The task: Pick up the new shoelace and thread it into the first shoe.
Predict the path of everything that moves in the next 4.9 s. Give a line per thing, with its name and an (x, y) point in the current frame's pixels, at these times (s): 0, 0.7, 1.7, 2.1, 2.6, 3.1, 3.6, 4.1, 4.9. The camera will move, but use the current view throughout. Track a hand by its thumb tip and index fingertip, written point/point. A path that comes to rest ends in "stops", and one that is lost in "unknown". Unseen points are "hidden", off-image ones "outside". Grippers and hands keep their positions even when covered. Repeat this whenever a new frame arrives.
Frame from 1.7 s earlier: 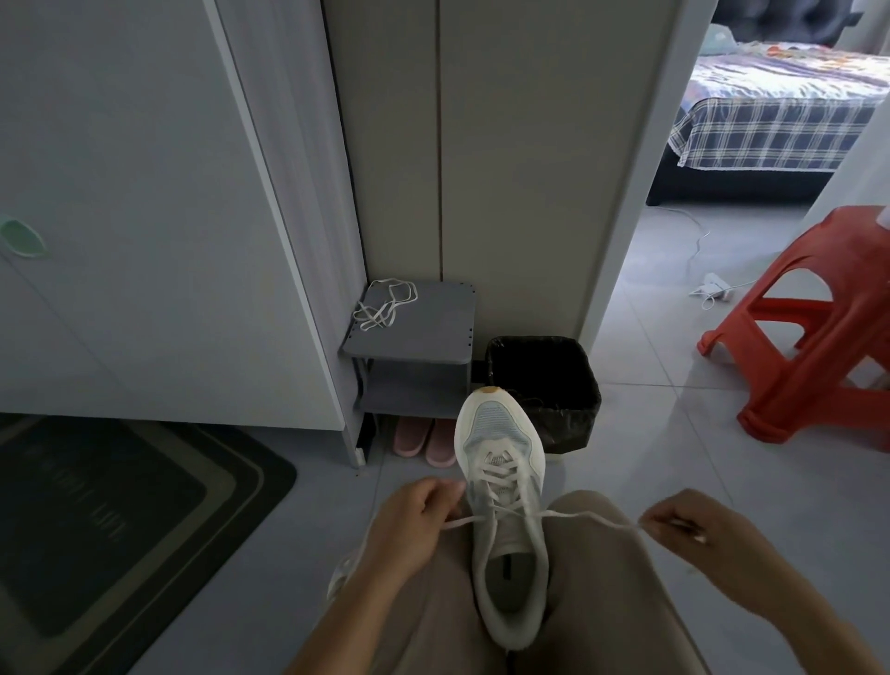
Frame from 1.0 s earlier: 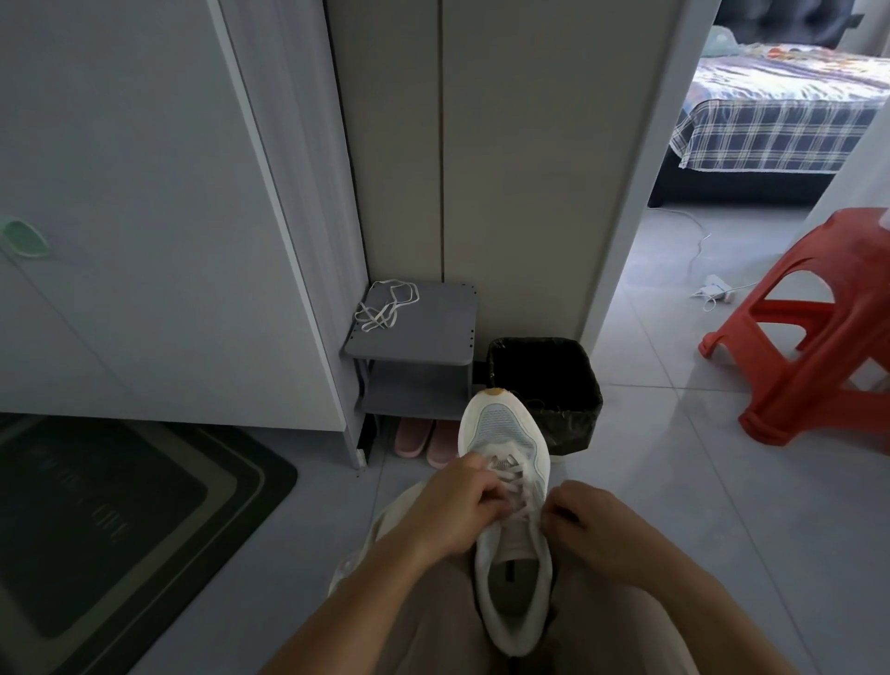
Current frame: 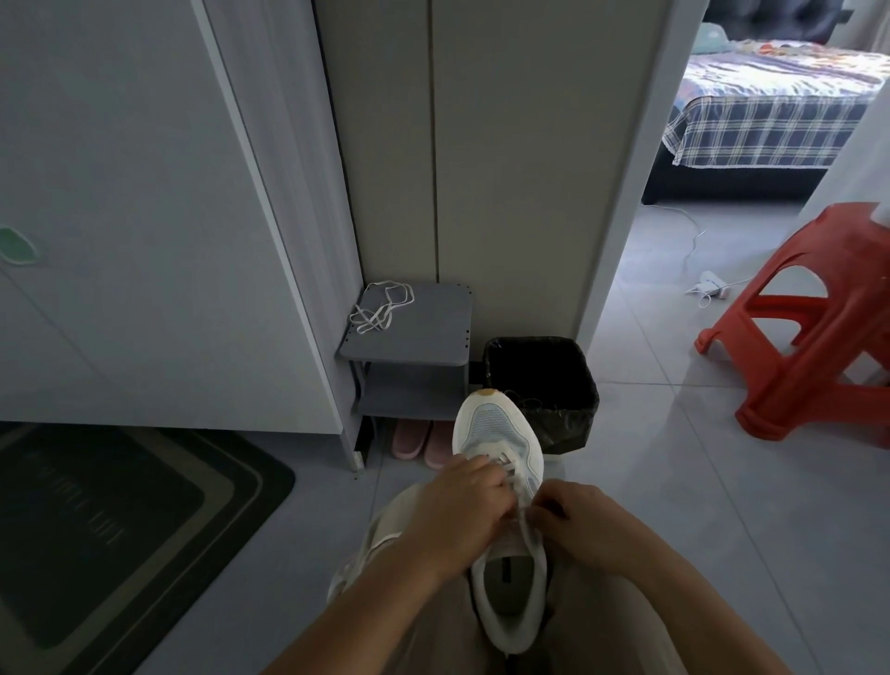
flat white shoelace: (513, 483) (505, 480) (503, 494) (524, 494) (494, 487) (508, 496) (493, 487) stops
left hand: (517, 529)/(508, 524) (503, 548)/(504, 528) (480, 515)/(474, 520) (550, 506)/(539, 493) (445, 476)/(446, 485) (509, 541)/(480, 509) (469, 528)/(478, 527) stops
right hand: (526, 498)/(526, 505) (531, 510)/(533, 520) (545, 510)/(545, 518) (523, 482)/(529, 495) (657, 449)/(663, 468) (822, 357)/(828, 371) (503, 508)/(488, 498) (487, 542)/(487, 538) (482, 564)/(488, 551)

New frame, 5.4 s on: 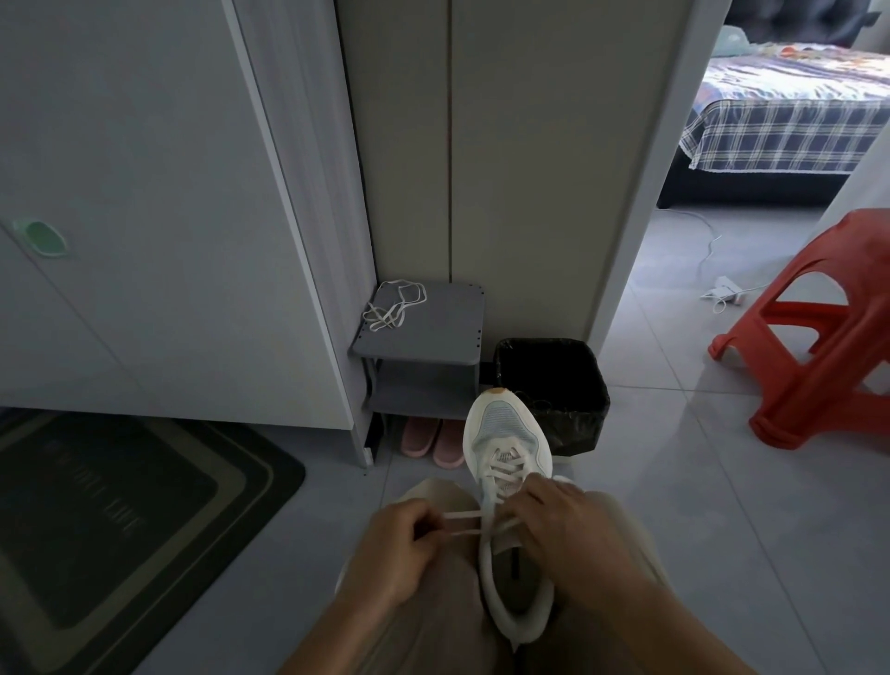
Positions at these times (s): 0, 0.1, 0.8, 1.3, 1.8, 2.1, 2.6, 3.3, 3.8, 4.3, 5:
flat white shoelace: (498, 494) (496, 500) (513, 495) (502, 501) (503, 497) (504, 497) (508, 500) (495, 501) (505, 499) (507, 495) (481, 480)
left hand: (449, 526)/(452, 529) (386, 533)/(390, 536) (491, 518)/(494, 510) (440, 532)/(442, 542) (473, 526)/(477, 535) (449, 532)/(451, 541) (477, 517)/(479, 514) (437, 530)/(443, 544) (442, 533)/(444, 546) (464, 503)/(478, 504) (450, 442)/(462, 423)
right hand: (505, 550)/(504, 525) (513, 555)/(514, 524) (552, 495)/(548, 490) (520, 497)/(520, 509) (510, 494)/(522, 518) (530, 481)/(529, 467) (532, 510)/(517, 502) (504, 505)/(508, 516) (519, 541)/(540, 525) (532, 528)/(542, 524) (458, 419)/(460, 444)

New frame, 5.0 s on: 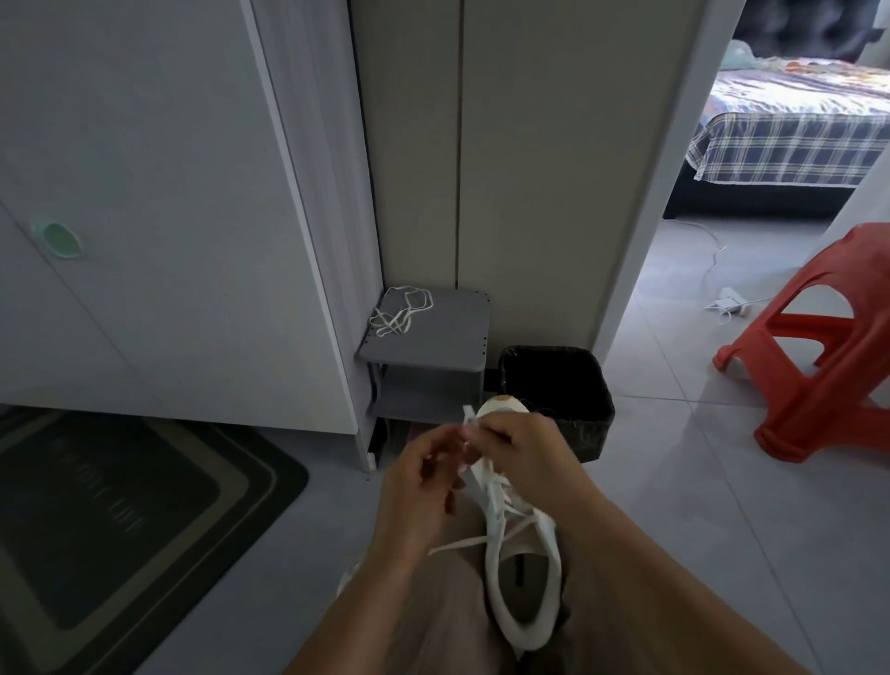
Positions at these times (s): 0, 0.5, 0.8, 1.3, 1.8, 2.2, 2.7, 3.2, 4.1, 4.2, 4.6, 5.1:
flat white shoelace: (488, 487) (489, 496) (499, 504) (527, 512) (517, 504) (517, 497) (515, 491) (519, 515) (520, 507) (520, 507) (522, 499) (519, 492)
left hand: (457, 449)/(470, 430) (444, 428)/(453, 430) (410, 450)/(421, 450) (539, 478)/(550, 462) (522, 530)/(528, 537) (549, 526)/(545, 518) (543, 516)/(545, 515) (424, 492)/(431, 476) (478, 518)/(473, 529) (471, 517)/(466, 529) (533, 579)/(516, 492) (529, 539)/(523, 530)
right hand: (466, 426)/(468, 450) (602, 303)/(571, 314) (582, 410)/(557, 412) (532, 471)/(532, 466) (551, 527)/(553, 536) (549, 540)/(550, 546) (560, 532)/(556, 541) (794, 558)/(792, 574) (570, 520)/(574, 533) (574, 522)/(582, 536) (553, 530)/(560, 530) (515, 522)/(528, 488)

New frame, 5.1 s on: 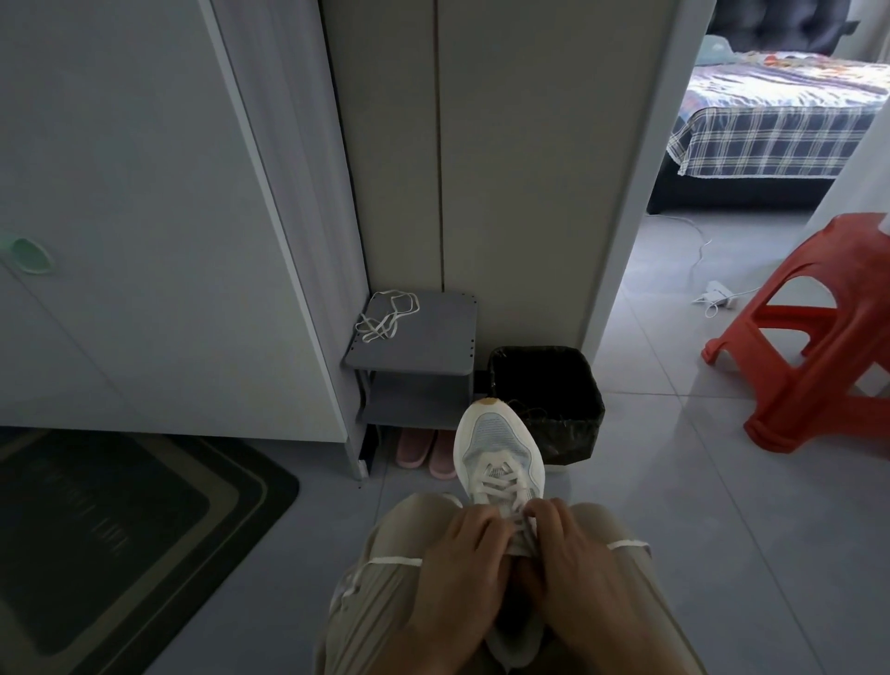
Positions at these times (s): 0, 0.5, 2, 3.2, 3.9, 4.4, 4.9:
white and pale blue sneaker: (506, 526) (507, 527) (491, 414) (498, 407) (431, 350) (459, 408) (496, 486)
flat white shoelace: (505, 498) (505, 505) (496, 410) (505, 402) (430, 330) (464, 394) (510, 480)
left hand: (516, 547)/(509, 537) (510, 568)/(499, 563) (478, 370)/(479, 370) (513, 468)/(479, 382) (434, 372)/(421, 349) unknown
right hand: (501, 530)/(515, 493) (500, 592)/(524, 513) (520, 355)/(505, 375) (528, 353)/(512, 379) (454, 388)/(466, 365) unknown

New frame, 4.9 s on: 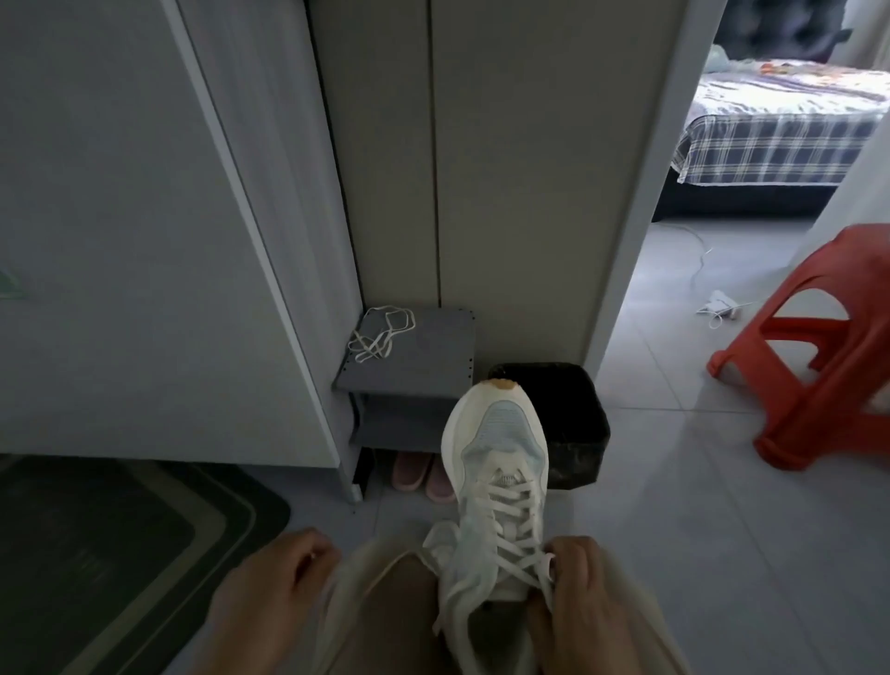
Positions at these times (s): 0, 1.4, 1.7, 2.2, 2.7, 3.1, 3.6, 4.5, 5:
white and pale blue sneaker: (498, 536) (507, 588) (504, 598) (494, 600) stops
flat white shoelace: (513, 529) (499, 563) (505, 581) (494, 575) stops
left hand: (385, 573)/(374, 567) (478, 570)/(483, 585) (522, 639)/(506, 590) (468, 554)/(471, 550) (483, 583)/(492, 566) (491, 560)/(489, 553) (466, 563)/(471, 568) (496, 586)/(492, 586) (466, 595)/(465, 584)
right hand: (511, 582)/(545, 553) (507, 524)/(528, 479) (498, 514)/(519, 472) (513, 545)/(512, 540) (509, 567)/(499, 560) (506, 553)/(505, 557) (518, 557)/(523, 567) (496, 568)/(495, 563) (523, 586)/(525, 587)

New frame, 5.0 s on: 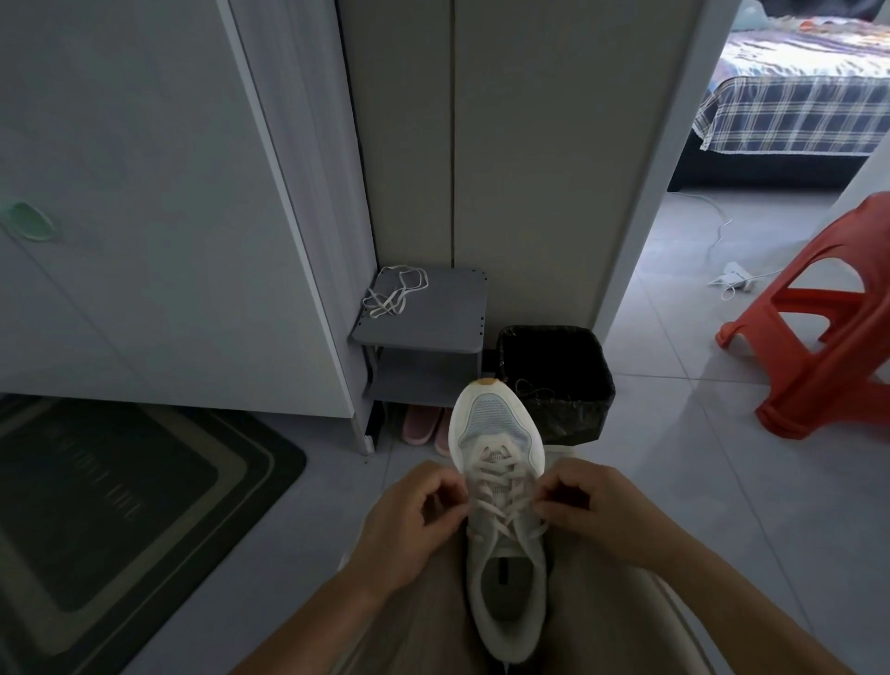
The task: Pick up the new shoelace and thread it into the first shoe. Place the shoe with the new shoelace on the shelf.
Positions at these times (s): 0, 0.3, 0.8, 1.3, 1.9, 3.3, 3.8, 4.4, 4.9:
white and pale blue sneaker: (502, 518) (502, 521) (501, 517) (502, 521) (503, 520) (495, 461) (456, 336) (450, 295) (448, 286)
flat white shoelace: (502, 497) (500, 494) (501, 500) (504, 506) (503, 507) (500, 481) (458, 310) (444, 266) (446, 260)
bundled white shoelace: (394, 292) (394, 292) (394, 292) (394, 292) (394, 292) (394, 292) (394, 292) (389, 286) (367, 345)
left hand: (477, 509)/(476, 501) (498, 527)/(503, 520) (480, 529)/(474, 523) (479, 533)/(477, 526) (449, 551)/(447, 546) (474, 400)/(459, 404) (422, 278)/(432, 302) (378, 296)/(385, 302) (359, 320)/(360, 315)
right hand: (529, 505)/(531, 504) (512, 537)/(512, 532) (534, 523)/(536, 521) (533, 526)/(548, 540) (571, 529)/(583, 551) (498, 421)/(527, 405) (466, 354)/(476, 334) (462, 287)/(463, 292) (467, 326)/(472, 311)

